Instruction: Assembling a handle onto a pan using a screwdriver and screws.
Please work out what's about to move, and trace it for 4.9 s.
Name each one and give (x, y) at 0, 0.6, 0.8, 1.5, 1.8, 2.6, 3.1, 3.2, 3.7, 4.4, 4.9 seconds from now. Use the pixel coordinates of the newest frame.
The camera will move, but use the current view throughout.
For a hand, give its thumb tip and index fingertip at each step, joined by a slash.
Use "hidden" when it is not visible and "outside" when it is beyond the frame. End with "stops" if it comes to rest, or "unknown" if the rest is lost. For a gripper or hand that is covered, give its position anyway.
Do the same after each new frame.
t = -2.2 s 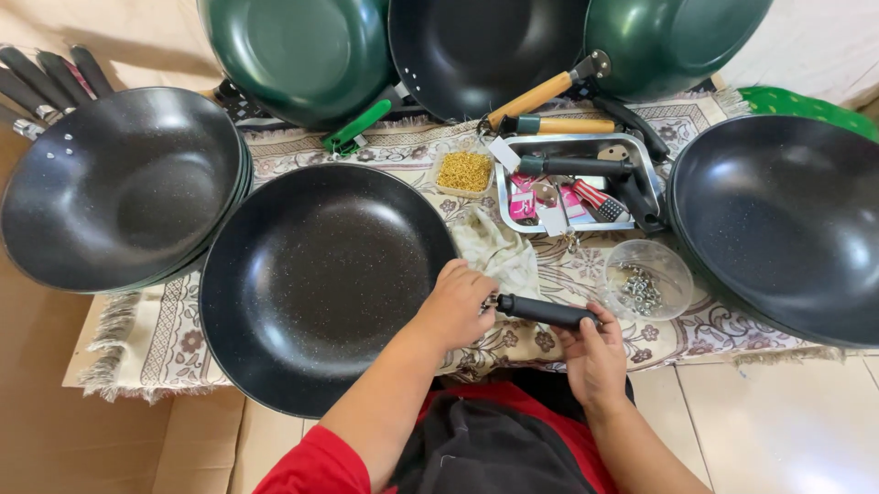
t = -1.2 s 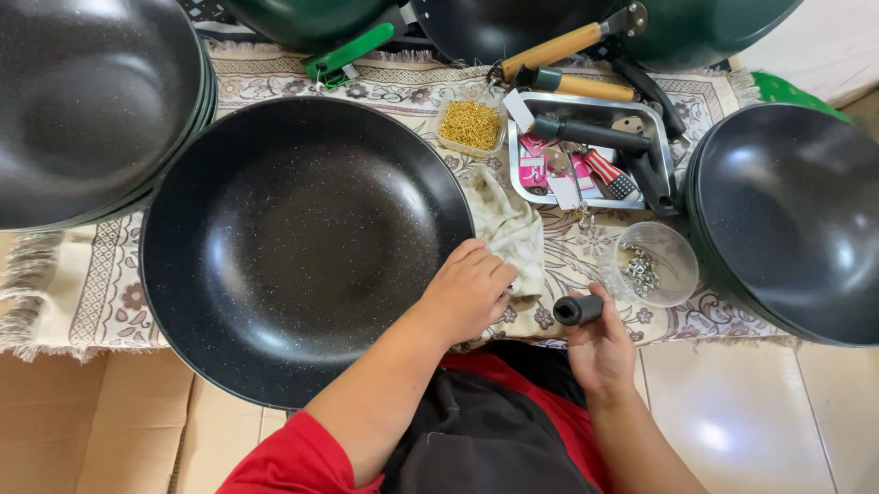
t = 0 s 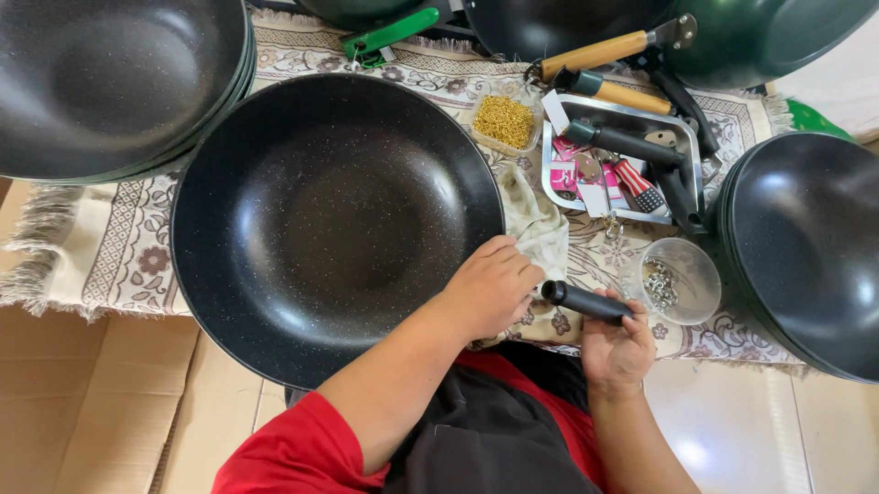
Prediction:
right hand: (625, 321)/(631, 305) (616, 316)/(622, 300) (618, 311)/(622, 298) (622, 311)/(621, 299) (618, 311)/(622, 295) (623, 306)/(617, 303) (630, 305)/(614, 308) (629, 306)/(614, 308) (625, 307)/(618, 303) (631, 305)/(632, 294) (634, 312)/(641, 297)

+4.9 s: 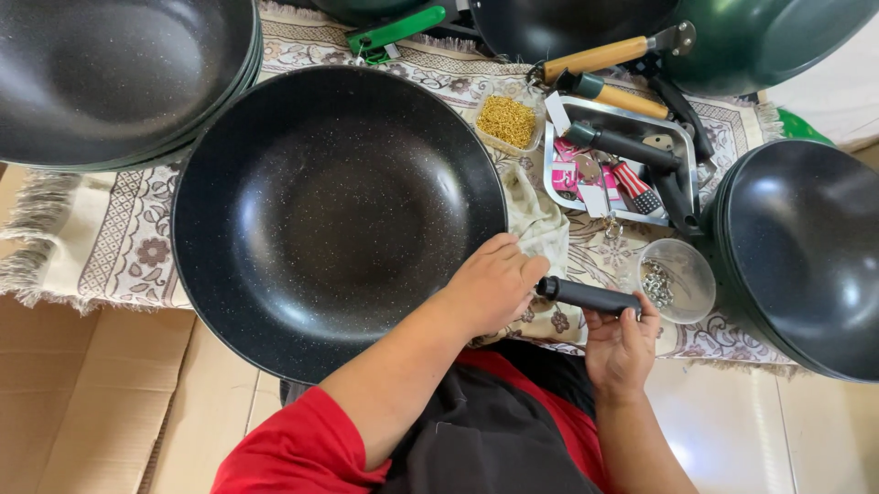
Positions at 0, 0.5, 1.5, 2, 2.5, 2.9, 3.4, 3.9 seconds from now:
black speckled pan: (339, 225) (339, 225) (332, 228) (330, 230) (325, 228) (320, 230) stops
black cylindrical pan handle: (591, 296) (586, 292) (586, 290) (589, 281) (574, 279) (572, 279) (567, 271) (599, 267)
left hand: (532, 294)/(533, 272) (531, 293)/(534, 270) (524, 288)/(529, 264) (522, 290)/(525, 259) (513, 283)/(516, 253) (511, 284)/(515, 256) (508, 286)/(518, 245) (558, 315)/(587, 271)
right hand: (634, 309)/(640, 295) (628, 297)/(630, 288) (625, 304)/(641, 290) (624, 292)/(643, 277) (601, 286)/(616, 274) (594, 293)/(595, 268) (581, 290)/(598, 266) (591, 287)/(595, 259)

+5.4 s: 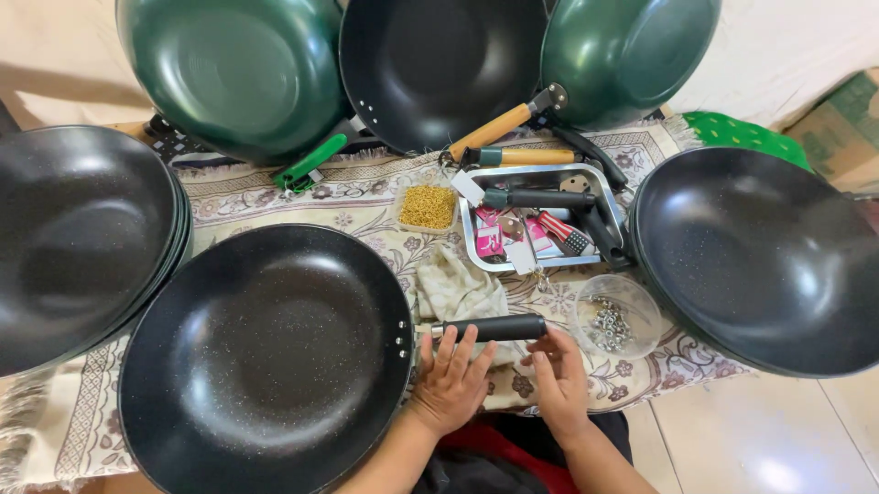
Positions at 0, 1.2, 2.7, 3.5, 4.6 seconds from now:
long metal screw with hanging loop: (536, 262) (536, 262) (518, 255) (522, 261) (530, 255)
left hand: (486, 373)/(494, 345) (493, 299)/(495, 280) (494, 259)/(496, 262) (501, 256)/(501, 256) (530, 262)/(523, 262)
right hand: (541, 357)/(549, 330) (535, 260)/(535, 255) (517, 267)/(518, 261) (524, 262)/(524, 262) (530, 255)/(538, 265)

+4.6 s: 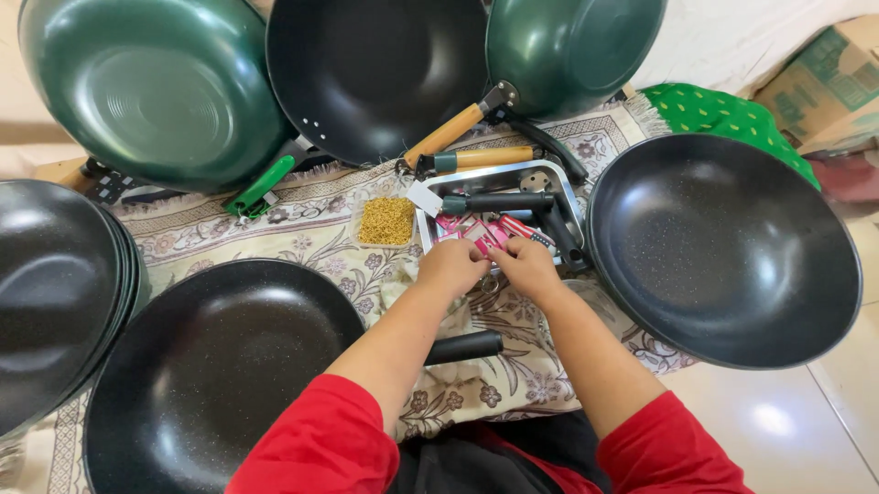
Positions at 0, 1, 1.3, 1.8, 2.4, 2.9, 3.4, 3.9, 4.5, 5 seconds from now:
right hand: (492, 252)/(502, 262) (501, 249)/(498, 251) (500, 253)/(498, 236) (491, 262)/(491, 257) (492, 263)/(493, 262) (490, 275)/(495, 277) (491, 271)/(494, 269) stops

